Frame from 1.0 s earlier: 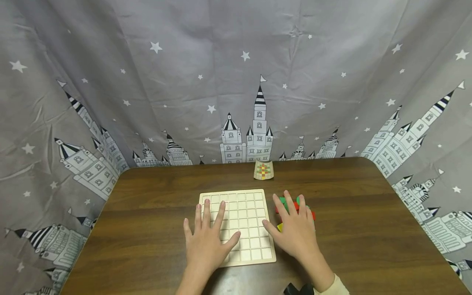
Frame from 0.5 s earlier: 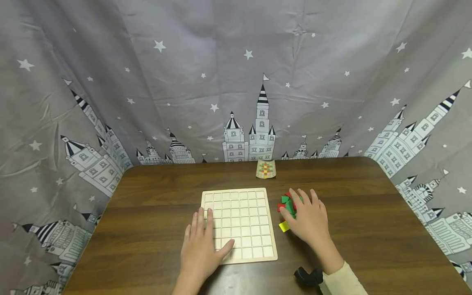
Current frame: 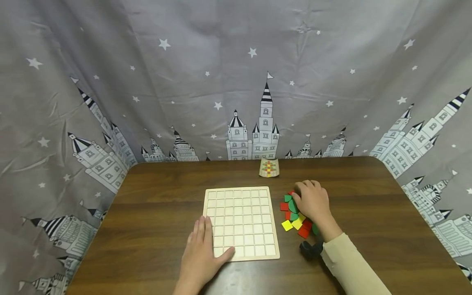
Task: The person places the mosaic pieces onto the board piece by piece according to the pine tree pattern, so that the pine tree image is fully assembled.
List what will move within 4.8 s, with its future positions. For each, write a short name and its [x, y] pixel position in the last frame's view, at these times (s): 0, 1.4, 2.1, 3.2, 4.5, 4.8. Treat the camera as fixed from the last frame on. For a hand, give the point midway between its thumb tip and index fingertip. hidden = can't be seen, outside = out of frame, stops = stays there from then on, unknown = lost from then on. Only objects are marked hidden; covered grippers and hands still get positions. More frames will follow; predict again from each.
red triangle mosaic piece: [291, 193] [292, 190] [275, 181] [240, 190] stops
right hand: [285, 190] [281, 191] [263, 185] [231, 188] [230, 194] [232, 195]

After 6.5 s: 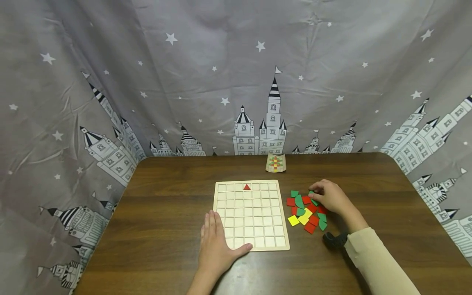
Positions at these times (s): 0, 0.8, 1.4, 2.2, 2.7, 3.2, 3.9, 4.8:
green quarter-circle mosaic piece: [312, 193] [313, 191] [314, 188] [311, 187] [278, 181] [245, 187] [240, 193] [239, 195]
right hand: [300, 192] [301, 191] [302, 189] [300, 187] [268, 183] [235, 189] [230, 194] [230, 196]

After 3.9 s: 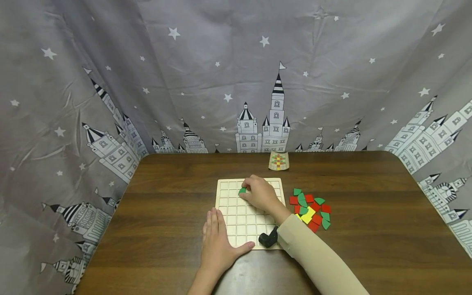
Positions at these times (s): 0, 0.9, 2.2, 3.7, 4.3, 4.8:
right hand: [232, 192] [232, 194] [233, 195] [295, 190] [300, 195] [299, 197]

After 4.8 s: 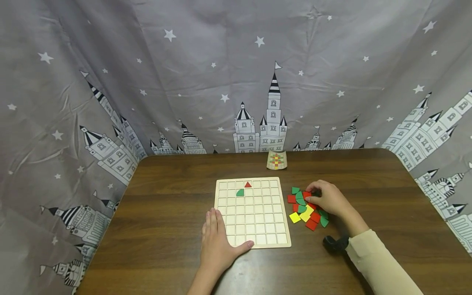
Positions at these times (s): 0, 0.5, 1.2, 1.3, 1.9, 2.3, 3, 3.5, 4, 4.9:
red square mosaic piece: [307, 194] [306, 188] [262, 187] [258, 188] [251, 189] stops
right hand: [297, 195] [295, 189] [252, 186] [248, 187] [240, 189] [238, 191] [238, 192] [238, 193] [239, 193] [276, 193]

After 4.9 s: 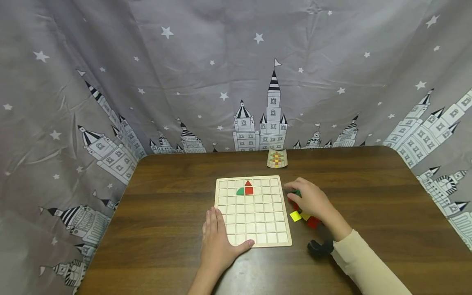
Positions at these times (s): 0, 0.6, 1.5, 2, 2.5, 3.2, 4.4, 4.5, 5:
green quarter-circle mosaic piece: [318, 197] [318, 197] [313, 189] [280, 183] [258, 185] [257, 186] stops
right hand: [277, 191] [307, 196] [300, 189] [268, 185] [246, 186] stops

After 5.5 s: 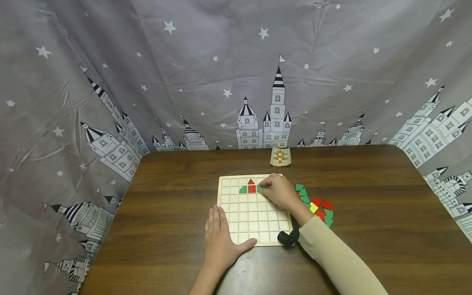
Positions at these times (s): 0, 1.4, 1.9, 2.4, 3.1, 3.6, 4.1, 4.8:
green quarter-circle mosaic piece: [299, 187] hidden [298, 185] [298, 183] [296, 181] [275, 180] [254, 187] [238, 192]
right hand: [250, 188] [283, 182] [289, 184] [286, 185] [281, 183] [260, 183] [243, 189] [225, 195]

